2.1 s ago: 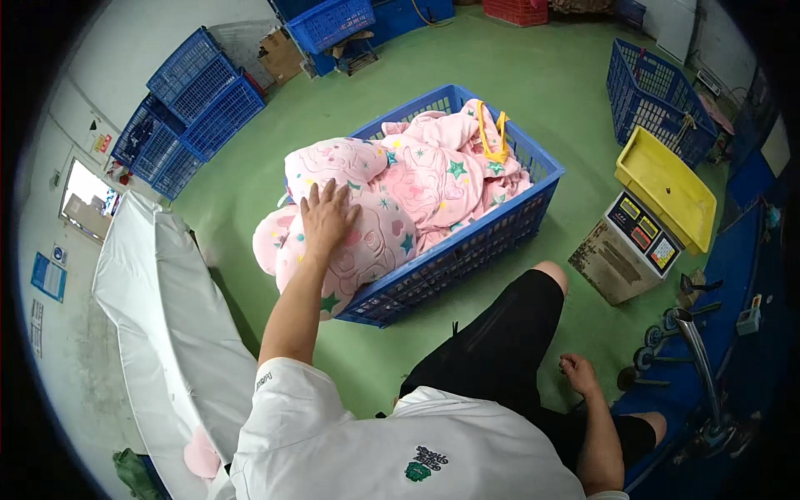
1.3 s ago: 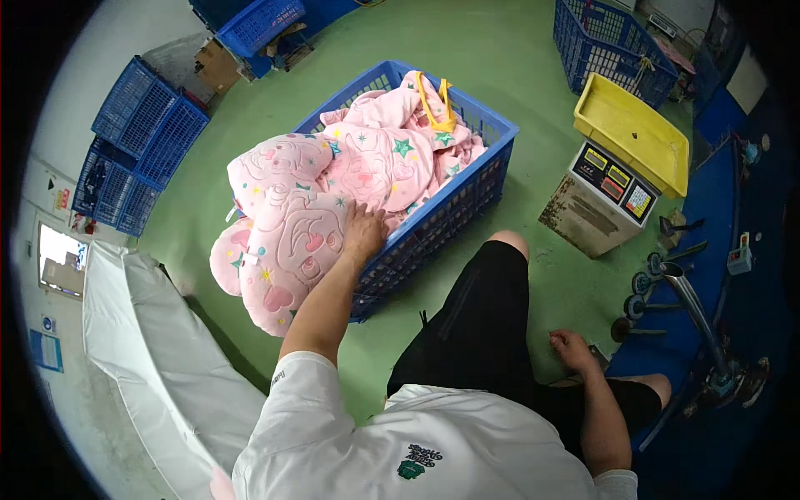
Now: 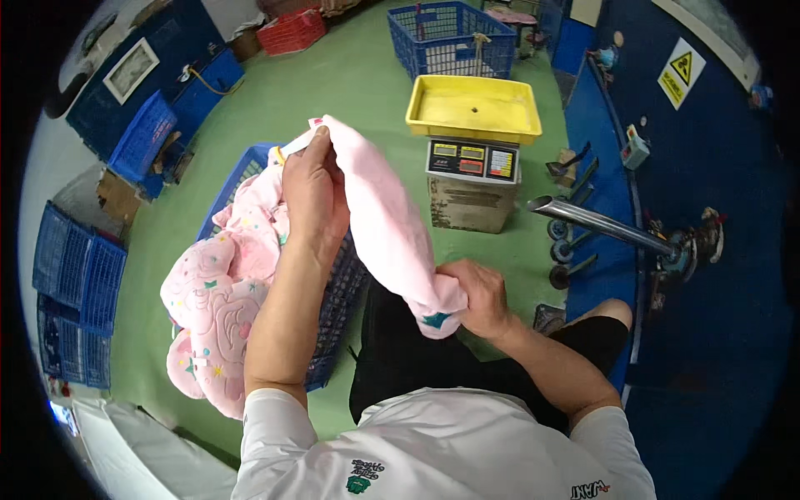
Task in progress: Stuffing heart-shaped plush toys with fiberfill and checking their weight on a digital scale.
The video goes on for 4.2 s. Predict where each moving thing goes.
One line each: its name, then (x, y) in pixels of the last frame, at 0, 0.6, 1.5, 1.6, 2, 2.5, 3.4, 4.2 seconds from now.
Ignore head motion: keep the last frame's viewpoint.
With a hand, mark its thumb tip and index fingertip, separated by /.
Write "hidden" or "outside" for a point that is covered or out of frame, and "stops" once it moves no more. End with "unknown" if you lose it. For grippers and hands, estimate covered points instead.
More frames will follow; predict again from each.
pink heart-shaped plush toy: (388, 225) (503, 276) (521, 231) (525, 231) (544, 245) (592, 241) (563, 209) (570, 190)
left hand: (324, 133)/(342, 132) (484, 262)/(485, 251) (503, 212)/(501, 214) (513, 204)/(510, 205) (559, 202)/(556, 198) (516, 238)/(512, 226) (534, 210)/(516, 179) (515, 192)/(494, 161)
right hand: (430, 287)/(436, 261) (508, 252)/(495, 250) (528, 219)/(518, 215) (536, 216)/(524, 211) (553, 233)/(540, 226) (656, 250)/(663, 243) (614, 191)/(615, 187) (616, 185)/(625, 197)

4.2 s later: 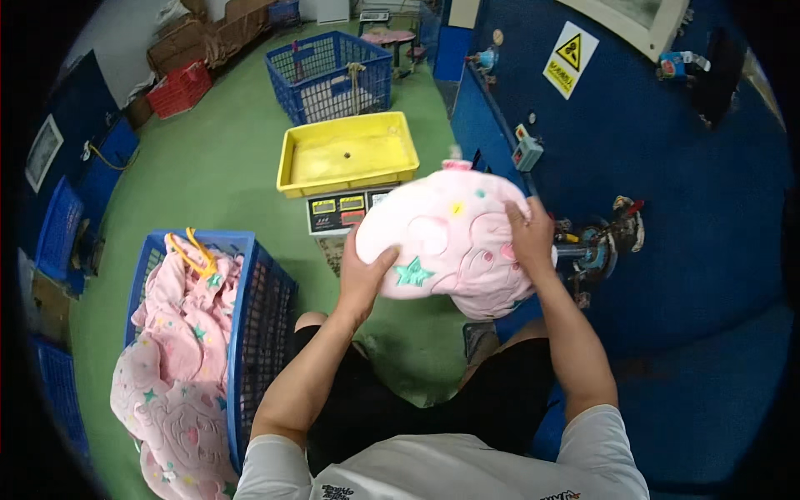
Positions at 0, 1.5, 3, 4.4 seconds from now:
pink heart-shaped plush toy: (448, 240) (426, 217) (370, 232) (426, 300)
left hand: (393, 251)/(366, 221) (408, 234)/(402, 229) (300, 242)/(304, 222) (406, 287)/(391, 241)
right hand: (505, 207)/(518, 214) (498, 184)/(498, 199) (452, 202)/(460, 214) (425, 258)/(450, 242)

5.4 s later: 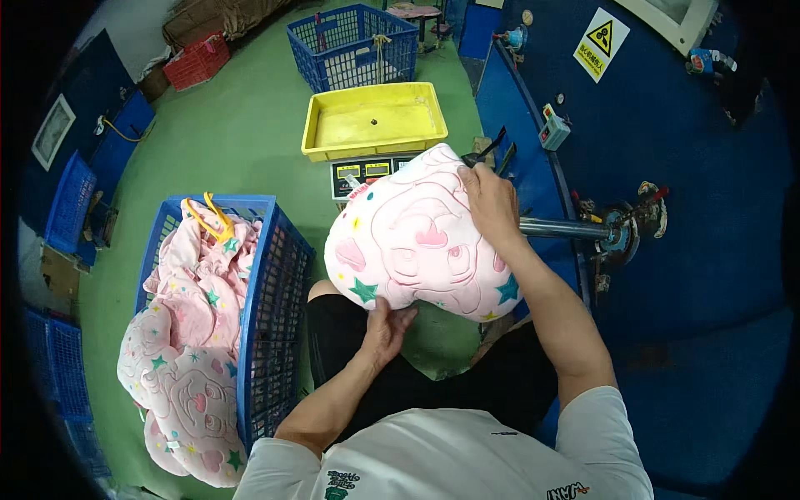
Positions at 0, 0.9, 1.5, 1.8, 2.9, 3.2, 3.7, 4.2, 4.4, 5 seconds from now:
pink heart-shaped plush toy: (422, 237) (456, 153) (382, 173) (330, 144) (369, 112) (374, 110) (343, 148) (300, 313) (285, 325) (300, 322)
left hand: (383, 295)/(393, 283) (450, 227)/(426, 173) (355, 218)/(346, 193) (318, 179)/(310, 170) (393, 258)/(394, 262) (396, 142)/(388, 157) (324, 193)/(339, 189) (278, 364)/(258, 330) (300, 313)/(271, 274) (312, 308)/(306, 299)
right hand: (468, 174)/(483, 192) (527, 189)/(532, 171) (491, 196)/(501, 196) (482, 200)/(496, 203) (484, 152)/(493, 148) (457, 100)/(465, 108) (393, 178)/(413, 149) (364, 349)/(365, 327) (349, 347)/(354, 335) (351, 332)/(349, 334)

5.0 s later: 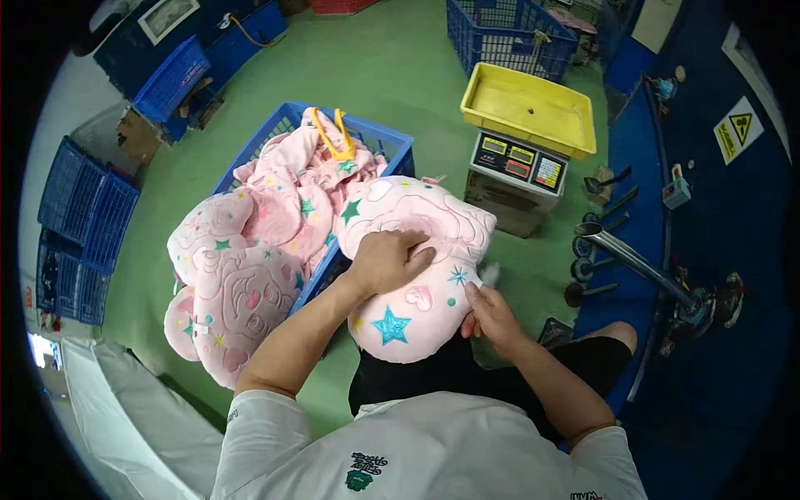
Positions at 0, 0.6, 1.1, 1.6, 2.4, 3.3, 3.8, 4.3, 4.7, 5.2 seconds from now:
pink heart-shaped plush toy: (412, 262) (416, 266) (408, 264) (420, 259) (434, 257) (412, 271) (420, 281) (409, 270) (149, 233) (183, 261)
left hand: (429, 255)/(422, 244) (445, 247)/(438, 208) (431, 242)/(416, 200) (442, 242)/(432, 204) (376, 219)/(415, 207) (353, 220)/(375, 201) (352, 260)/(389, 252) (387, 298)/(378, 275) (150, 272)/(162, 263) (194, 277)/(202, 272)
right hand: (458, 292)/(451, 295) (453, 303)/(465, 298) (477, 316)/(478, 295) (445, 328)/(454, 295) (473, 236)/(473, 208) (447, 211)/(450, 163) (420, 254)/(442, 204) (443, 294)/(446, 250) (606, 205)/(605, 188) (590, 205)/(591, 203)

